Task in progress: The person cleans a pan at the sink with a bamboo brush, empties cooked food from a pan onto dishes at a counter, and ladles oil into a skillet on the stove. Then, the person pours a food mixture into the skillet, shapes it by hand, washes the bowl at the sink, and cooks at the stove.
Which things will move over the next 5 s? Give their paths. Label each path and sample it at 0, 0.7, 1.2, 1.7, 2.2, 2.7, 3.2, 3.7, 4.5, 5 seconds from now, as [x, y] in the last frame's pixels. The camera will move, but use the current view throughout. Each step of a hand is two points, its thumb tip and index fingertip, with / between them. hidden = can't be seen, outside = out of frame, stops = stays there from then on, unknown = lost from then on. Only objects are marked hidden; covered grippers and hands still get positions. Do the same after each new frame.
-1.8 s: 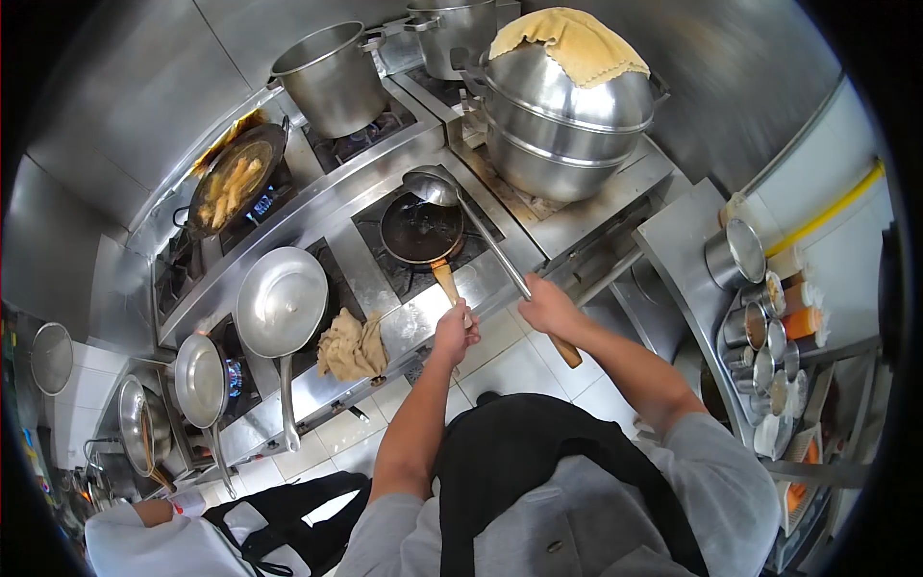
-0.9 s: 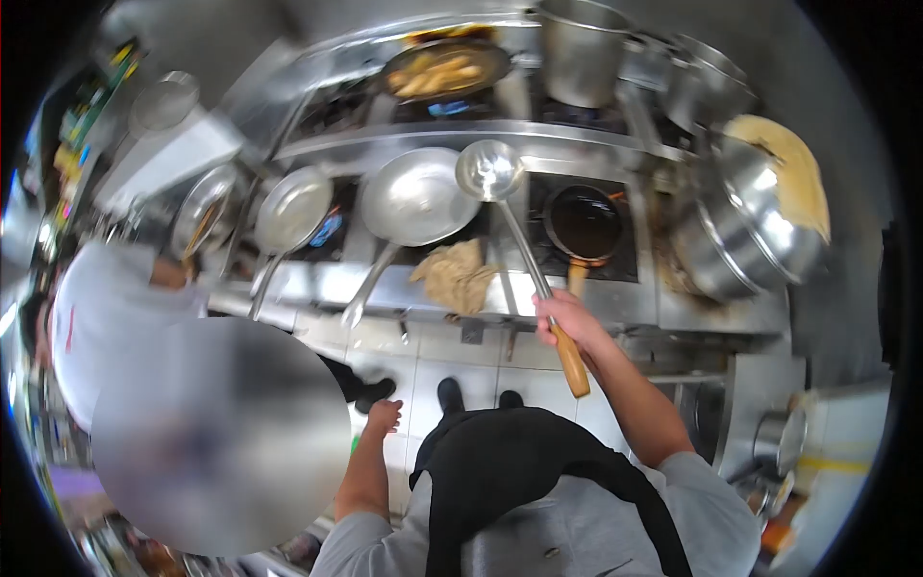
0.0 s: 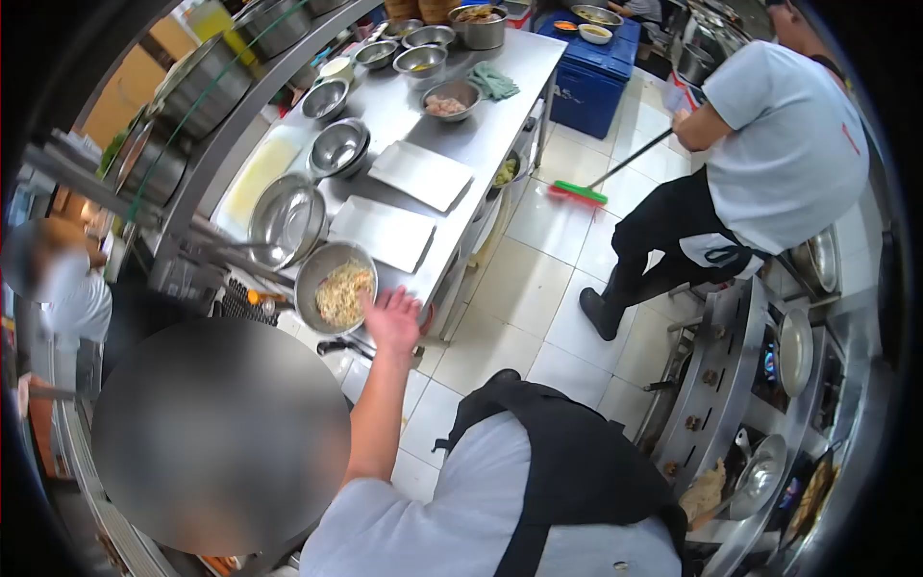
steel mixing bowl: [336, 287] [636, 421] outside outside outside outside outside outside outside outside
shredded vegetable batter mixture: [343, 293] [637, 429] outside outside outside outside outside outside outside outside
left hand: [371, 290]/[395, 289] [590, 441]/[584, 452] outside outside outside outside outside outside outside outside
right hand: [633, 460]/[635, 455] [665, 467]/[662, 467] outside outside outside outside outside outside outside outside

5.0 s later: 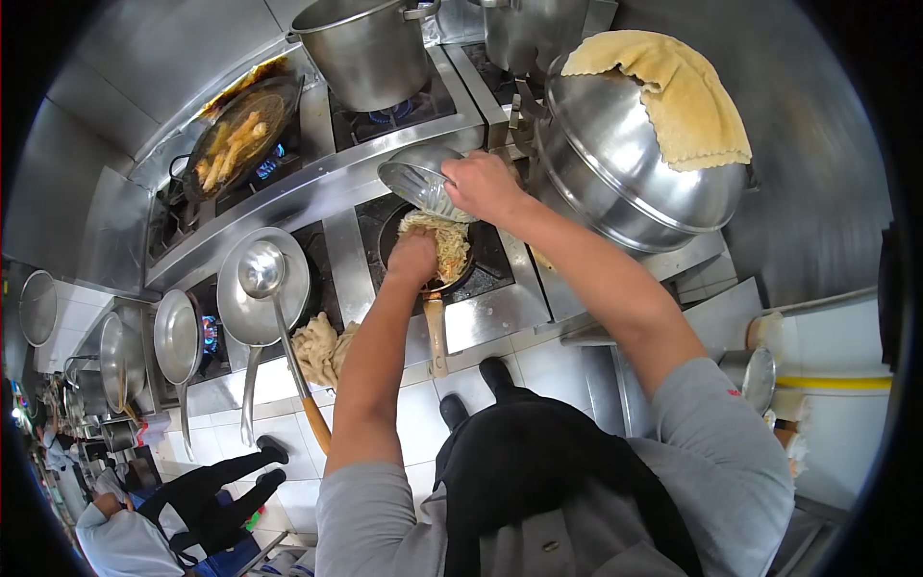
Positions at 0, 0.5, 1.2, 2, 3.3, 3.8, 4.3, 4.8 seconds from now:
shredded vegetable batter mixture: [441, 247] [442, 246] [435, 246] [426, 265] [434, 246] stops
left hand: [430, 250]/[432, 240] [430, 242]/[429, 233] [417, 249]/[415, 243] [427, 211]/[431, 194] [423, 289]/[430, 275] [435, 289]/[448, 273] [440, 256]/[446, 248] [404, 252]/[407, 244]
right hand: [448, 186]/[454, 180] [448, 180]/[454, 177] [449, 175]/[457, 169] [458, 166]/[477, 168] [453, 185]/[457, 180] [450, 185]/[455, 181] [456, 176]/[464, 171] [446, 173]/[454, 168]

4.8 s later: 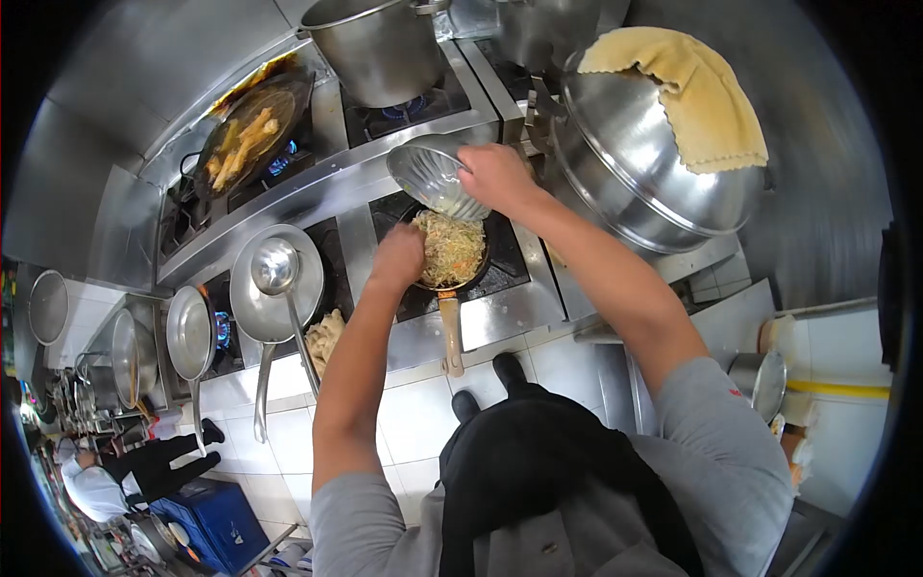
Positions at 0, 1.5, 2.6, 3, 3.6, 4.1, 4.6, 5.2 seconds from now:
steel mixing bowl: [440, 176] [422, 185] [448, 181] [225, 315] [139, 423] [123, 386] [145, 364] [145, 364]
left hand: [419, 251]/[422, 243] [443, 224]/[443, 215] [218, 502]/[217, 491] [197, 535]/[196, 530] [206, 553]/[208, 551] [146, 498]/[148, 497] [110, 421]/[112, 421] [105, 394]/[106, 393]
right hand: [461, 172]/[469, 167] [453, 179]/[461, 171] [478, 243]/[479, 240] [212, 362]/[210, 359] [113, 424]/[114, 425] [108, 393]/[110, 390] [104, 361]/[106, 355] [81, 357]/[83, 358]

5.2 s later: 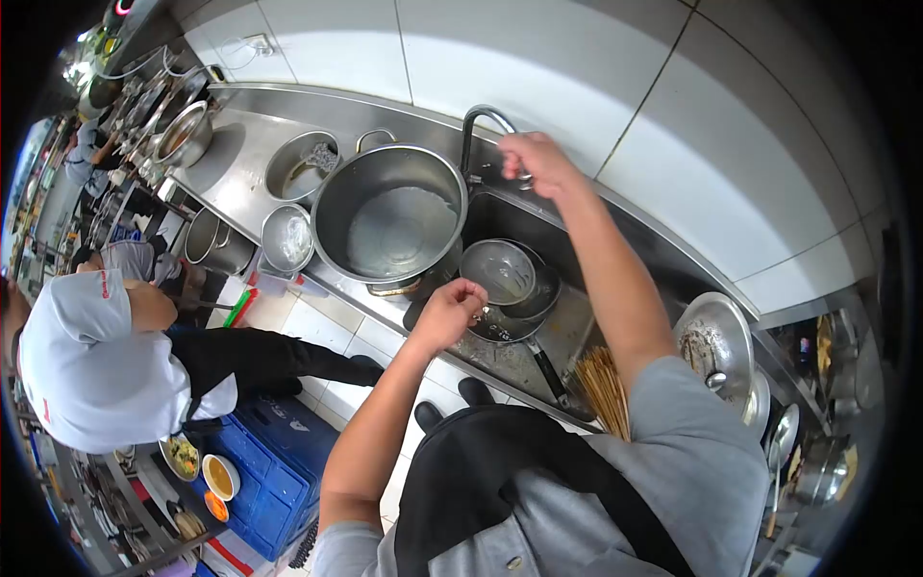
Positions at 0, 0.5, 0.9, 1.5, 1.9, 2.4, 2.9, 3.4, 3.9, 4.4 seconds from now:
chrome gooseneck faucet: [493, 117] [482, 147] stops
left hand: [479, 297]/[483, 298] [498, 291]/[501, 291] [512, 254]/[517, 252] [504, 248]/[510, 249] [498, 227]/[502, 228] [504, 166]/[498, 166] [526, 286]/[517, 275] [785, 471]/[786, 451] [786, 559]/[792, 546] [771, 558]/[771, 551]
right hand: [494, 141]/[503, 154] [478, 172]/[487, 167] [521, 239]/[518, 241] [505, 253]/[496, 261] [530, 404]/[533, 399] [574, 549]/[575, 548] [581, 565]/[579, 565] outside outside [714, 556]/[713, 553]

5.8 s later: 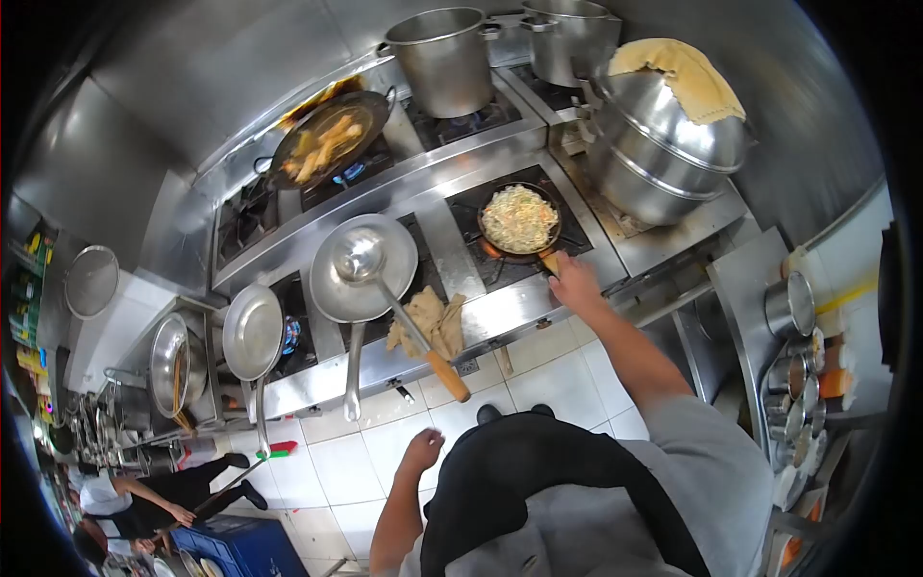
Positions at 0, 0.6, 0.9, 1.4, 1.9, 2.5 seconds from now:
crumpled beige rag: [428, 325] [450, 359] [458, 375] [422, 329] stops
left hand: [441, 437]/[437, 434] [443, 368]/[457, 363] [440, 356]/[455, 349] [434, 363]/[404, 345] [453, 488]/[442, 488] [424, 480]/[423, 481]
right hand: [548, 282]/[553, 272] [443, 390]/[440, 378] [459, 380]/[459, 368] [311, 191]/[319, 198] [321, 177]/[324, 170] [375, 151]/[374, 147]

